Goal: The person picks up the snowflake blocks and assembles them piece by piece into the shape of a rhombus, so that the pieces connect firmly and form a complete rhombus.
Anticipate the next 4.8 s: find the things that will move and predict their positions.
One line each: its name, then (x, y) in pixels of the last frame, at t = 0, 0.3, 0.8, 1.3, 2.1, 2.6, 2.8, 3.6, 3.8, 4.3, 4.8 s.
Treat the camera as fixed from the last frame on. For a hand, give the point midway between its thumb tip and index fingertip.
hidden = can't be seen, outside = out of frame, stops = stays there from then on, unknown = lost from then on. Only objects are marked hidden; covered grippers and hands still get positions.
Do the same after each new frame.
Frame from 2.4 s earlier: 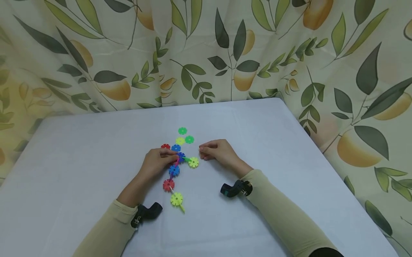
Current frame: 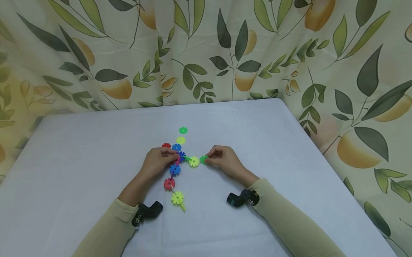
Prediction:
green snowflake block: (203, 159) (204, 163) (203, 163) (202, 163) (202, 161) (201, 162) (201, 162) (201, 161) (201, 162) (200, 163) (198, 166)

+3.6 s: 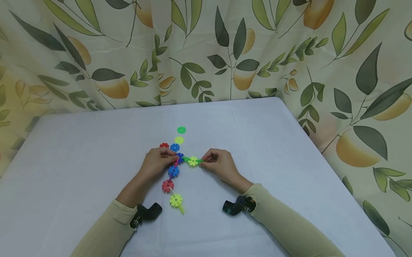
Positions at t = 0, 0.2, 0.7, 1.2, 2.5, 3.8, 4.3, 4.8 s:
multicolored chain of snowflake blocks: (173, 171) (174, 171) (172, 172) (169, 173) (157, 174) stops
green snowflake block: (200, 161) (199, 161) (198, 163) (196, 165) (186, 167) stops
green snowflake block: (182, 130) (182, 130) (182, 130) (182, 130) (181, 130) (189, 147) (193, 158) (194, 168)
left hand: (184, 157) (184, 157) (183, 157) (181, 157) (170, 159) stops
right hand: (208, 163) (208, 163) (207, 163) (209, 156) (189, 129) (199, 144) (203, 156) (204, 166)

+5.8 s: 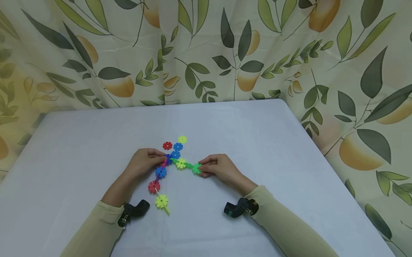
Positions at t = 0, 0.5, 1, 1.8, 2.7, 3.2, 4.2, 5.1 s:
multicolored chain of snowflake blocks: (161, 173) (161, 172) (161, 173) (162, 171) (166, 173) (166, 173) (172, 181) (177, 187)
green snowflake block: (189, 166) (189, 166) (189, 166) (187, 162) (190, 159) (190, 161) (186, 159) (176, 161)
green snowflake block: (197, 169) (196, 169) (195, 169) (194, 164) (197, 160) (197, 161) (192, 156) (179, 156)
left hand: (173, 158) (174, 158) (175, 159) (172, 157) (173, 159) (173, 159) (172, 168) (172, 162)
right hand: (206, 167) (205, 167) (204, 167) (206, 163) (189, 193) (184, 201) (204, 188) (228, 179)

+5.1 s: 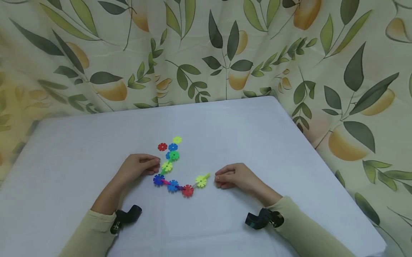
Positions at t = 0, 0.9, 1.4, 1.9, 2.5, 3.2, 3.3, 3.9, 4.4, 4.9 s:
multicolored chain of snowflake blocks: (173, 186) (177, 191) (166, 194) (157, 192) (158, 192) (157, 192) (157, 192) (158, 192) (157, 193) (163, 195)
green snowflake block: (171, 161) (165, 169) (158, 170) (152, 168) (153, 168) (153, 168) (153, 168) (153, 168) (153, 168) (160, 169)
green snowflake block: (174, 156) (167, 163) (162, 164) (157, 162) (156, 162) (156, 162) (156, 162) (157, 162) (158, 162) (165, 163)
yellow snowflake block: (177, 140) (177, 140) (177, 140) (177, 140) (177, 140) (176, 140) (176, 140) (180, 142) (180, 156) (176, 160)
right hand: (222, 176) (210, 174) (202, 178) (197, 175) (191, 135) (184, 138) (184, 138) (189, 140) (188, 155) (186, 159)

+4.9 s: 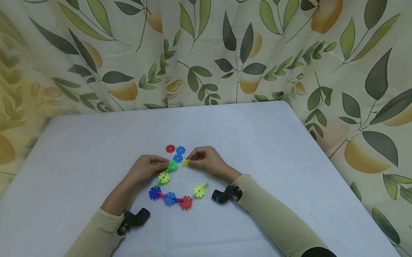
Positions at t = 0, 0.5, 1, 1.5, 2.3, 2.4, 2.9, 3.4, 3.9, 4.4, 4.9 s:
multicolored chain of snowflake blocks: (170, 198) (171, 198) (170, 198) (170, 198) (167, 199) (167, 199) (167, 200) (161, 196) (157, 195) stops
green snowflake block: (168, 171) (169, 171) (169, 171) (168, 171) (167, 172) (167, 172) (166, 172) (159, 169) stops
green snowflake block: (173, 166) (173, 165) (173, 165) (173, 165) (173, 166) (173, 166) (171, 167) (163, 163) stops
yellow snowflake block: (185, 163) (182, 164) (181, 164) (181, 163) (177, 164) (177, 164) (177, 164) (170, 161) stops
left hand: (176, 164) (177, 163) (177, 163) (177, 163) (178, 164) (177, 164) (176, 164) (168, 161) stops
right hand: (195, 162) (191, 163) (191, 163) (190, 163) (187, 164) (186, 164) (187, 162) (192, 146) (187, 149) (190, 148) (190, 152)

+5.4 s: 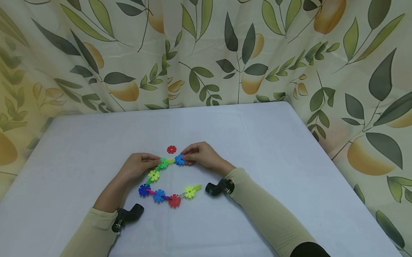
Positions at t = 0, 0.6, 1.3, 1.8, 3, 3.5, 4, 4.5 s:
green snowflake block: (158, 169) (159, 169) (159, 170) (159, 170) (149, 166) stops
green snowflake block: (164, 163) (164, 163) (164, 164) (164, 165) (154, 161) stops
yellow snowflake block: (171, 161) (172, 161) (171, 163) (171, 163) (160, 158) stops
blue snowflake block: (180, 159) (180, 161) (178, 162) (178, 162) (167, 156) stops
left hand: (168, 162) (169, 161) (170, 162) (170, 162) (159, 158) stops

